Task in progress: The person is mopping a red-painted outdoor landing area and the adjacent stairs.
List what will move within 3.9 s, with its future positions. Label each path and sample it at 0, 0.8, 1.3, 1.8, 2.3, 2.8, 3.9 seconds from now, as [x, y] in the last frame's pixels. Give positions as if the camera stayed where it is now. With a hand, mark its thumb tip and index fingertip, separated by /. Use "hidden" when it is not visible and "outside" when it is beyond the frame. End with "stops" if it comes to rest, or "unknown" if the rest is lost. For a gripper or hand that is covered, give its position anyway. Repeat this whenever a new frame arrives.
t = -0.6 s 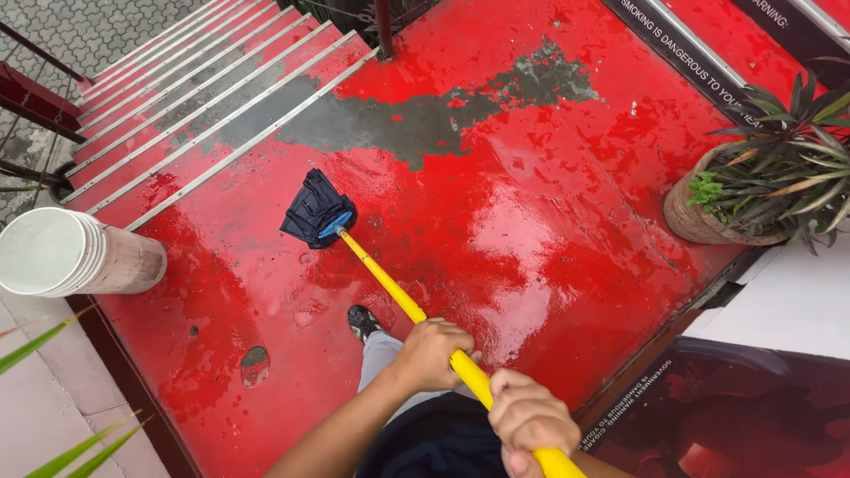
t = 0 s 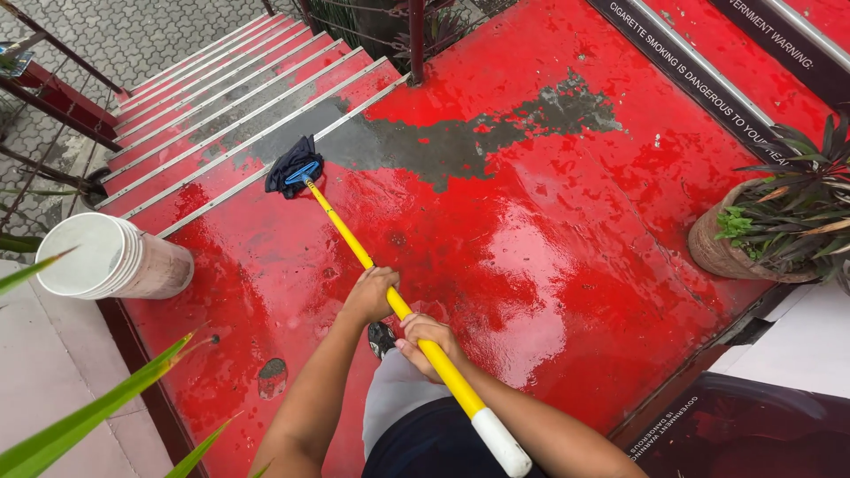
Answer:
yellow-handled mop with dark cloth head: [372, 272] [472, 352] [393, 275] [413, 283] [489, 341] [398, 243] [354, 53]
left hand: [396, 297]/[393, 290] [553, 423]/[521, 420] [427, 320]/[416, 316] [445, 323]/[438, 317] [566, 404]/[544, 407] [409, 245]/[393, 245] [370, 75]/[359, 77]
right hand: [400, 343]/[411, 348] outside [436, 365]/[449, 371] [461, 360]/[471, 370] outside [448, 271]/[462, 284] outside/[365, 15]

